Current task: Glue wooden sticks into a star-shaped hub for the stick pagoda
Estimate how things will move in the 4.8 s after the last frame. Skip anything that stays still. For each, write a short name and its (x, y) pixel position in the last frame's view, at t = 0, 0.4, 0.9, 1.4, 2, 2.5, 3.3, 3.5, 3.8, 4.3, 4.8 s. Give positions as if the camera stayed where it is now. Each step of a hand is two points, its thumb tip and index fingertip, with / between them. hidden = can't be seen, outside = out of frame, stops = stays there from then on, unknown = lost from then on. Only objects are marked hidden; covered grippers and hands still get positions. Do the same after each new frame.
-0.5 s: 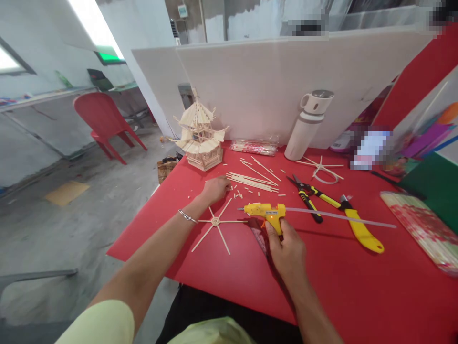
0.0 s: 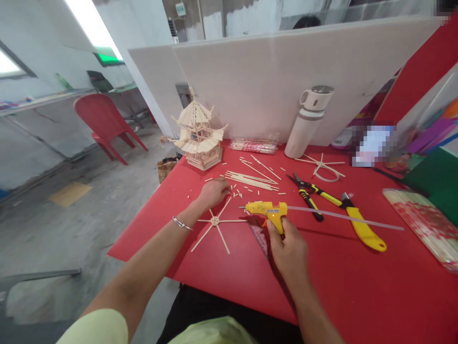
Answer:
left hand: (228, 191)/(229, 192) (234, 193)/(235, 195) (212, 223)/(213, 228) (212, 229)/(215, 225) (223, 198)/(224, 202) (209, 213)/(212, 219) (206, 230)/(213, 231) (204, 228)/(214, 229) (206, 227)/(215, 228) (207, 233)/(207, 236) (205, 231)/(207, 232)

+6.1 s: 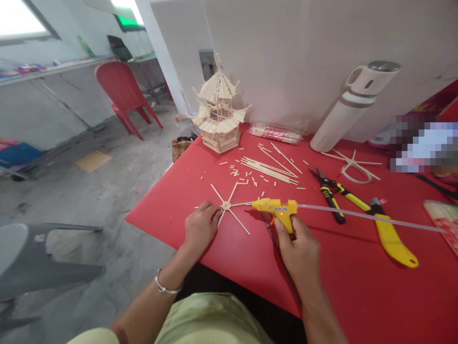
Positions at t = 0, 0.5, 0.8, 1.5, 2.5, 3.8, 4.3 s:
yellow hot glue gun: (279, 209) (278, 209) (277, 209) (285, 206) (285, 206) (278, 209) (254, 196)
short wooden stick piece: hidden hidden hidden hidden (221, 197) (218, 206) (219, 206)
left hand: (220, 210)/(221, 211) (219, 209)/(221, 211) (219, 209)/(221, 210) (240, 187)/(241, 189) (221, 195)/(221, 195) (221, 211)/(215, 211) (223, 209)/(218, 212)
right hand: (279, 221)/(283, 218) (277, 221)/(282, 219) (277, 221)/(282, 219) (286, 217)/(291, 215) (285, 217)/(288, 217) (276, 220)/(281, 219) (257, 206)/(263, 201)

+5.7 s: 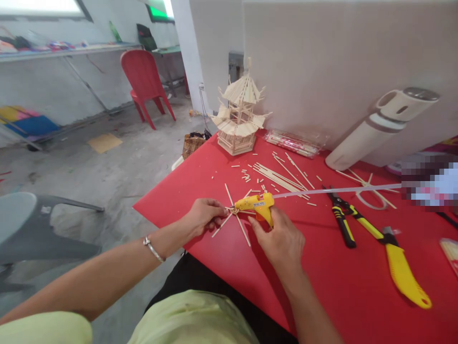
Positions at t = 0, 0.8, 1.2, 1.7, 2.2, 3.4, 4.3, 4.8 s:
yellow hot glue gun: (258, 204) (264, 205) (265, 205) (262, 207) (262, 206) (295, 212) (292, 209) (287, 216)
wooden stick pagoda: (240, 115) (240, 115) (240, 115) (240, 115) (240, 115) (240, 115) (225, 96) (209, 96)
left hand: (227, 212)/(225, 214) (233, 212)/(227, 211) (233, 212)/(227, 211) (232, 211)/(227, 212) (234, 211)/(226, 212) (219, 160)/(217, 160) (213, 95)/(217, 103) (194, 84)/(204, 87)
right hand: (253, 215)/(268, 207) (264, 218)/(274, 209) (265, 217)/(274, 208) (263, 218)/(272, 209) (264, 217)/(271, 208) (294, 222)/(295, 225) (289, 221)/(297, 221) (287, 234)/(289, 228)

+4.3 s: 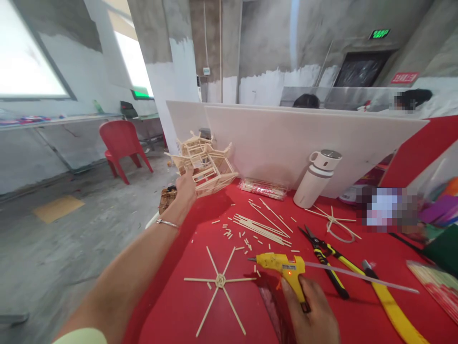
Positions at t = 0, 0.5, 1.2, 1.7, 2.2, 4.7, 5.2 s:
yellow hot glue gun: (284, 267) (280, 284) (277, 302) (270, 282) (269, 285) (262, 239) (262, 241)
wooden stick pagoda: (203, 164) (189, 174) (187, 183) (191, 185) (193, 188) hidden hidden
left hand: (192, 166)/(196, 170) (174, 170)/(183, 169) (168, 186)/(181, 181) (169, 193)/(184, 184) (169, 197)/(185, 187) unknown
right hand: (285, 286)/(293, 280) (285, 314)/(287, 298) (285, 338)/(285, 317) (270, 314)/(279, 298) (270, 319)/(281, 301) (265, 251)/(263, 247) (264, 252)/(262, 249)

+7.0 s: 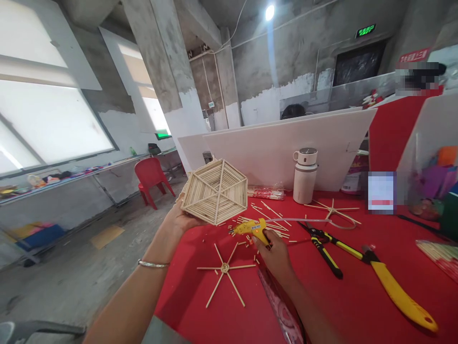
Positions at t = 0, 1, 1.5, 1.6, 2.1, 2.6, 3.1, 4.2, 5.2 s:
yellow hot glue gun: (253, 228) (253, 229) (253, 229) (254, 229) (256, 231) (258, 233) (261, 235) (262, 237) (257, 238)
wooden stick pagoda: (215, 190) (214, 191) (214, 191) (214, 192) (188, 197) (203, 189) (206, 192) (212, 194) (213, 193)
left hand: (198, 190)/(206, 186) (198, 191)/(206, 189) (199, 189)/(207, 188) (198, 189)/(206, 188) (187, 206)/(193, 211) (211, 205)/(209, 212) (215, 218)/(212, 218) (207, 212)/(208, 213) (203, 224)/(201, 232)
right hand: (256, 237)/(257, 238) (256, 237)/(257, 237) (256, 237)/(257, 238) (256, 237)/(258, 238) (258, 239)/(262, 242) (258, 240)/(262, 242) (258, 243)/(265, 244) (258, 246)/(267, 247) (255, 246)/(264, 247)

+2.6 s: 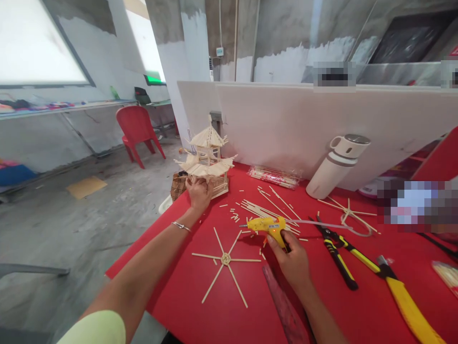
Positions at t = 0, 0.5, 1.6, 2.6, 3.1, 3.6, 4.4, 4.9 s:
yellow hot glue gun: (270, 226) (271, 228) (272, 230) (267, 231) (274, 228) (297, 246) (304, 258) (300, 260)
wooden stick pagoda: (208, 161) (212, 166) (217, 169) stops
left hand: (213, 182)/(210, 190) (216, 197)/(213, 197) (205, 187)/(206, 189) (201, 203)/(198, 212) (206, 224)/(208, 227) (211, 235)/(215, 237) (217, 258)/(218, 266) (213, 257)/(213, 263)
right hand: (271, 237)/(272, 237) (269, 238)/(273, 238) (269, 241)/(275, 241) (266, 242)/(271, 241) (270, 239)/(278, 242) (289, 256)/(299, 269) (299, 265)/(309, 288) (291, 274)/(294, 268)

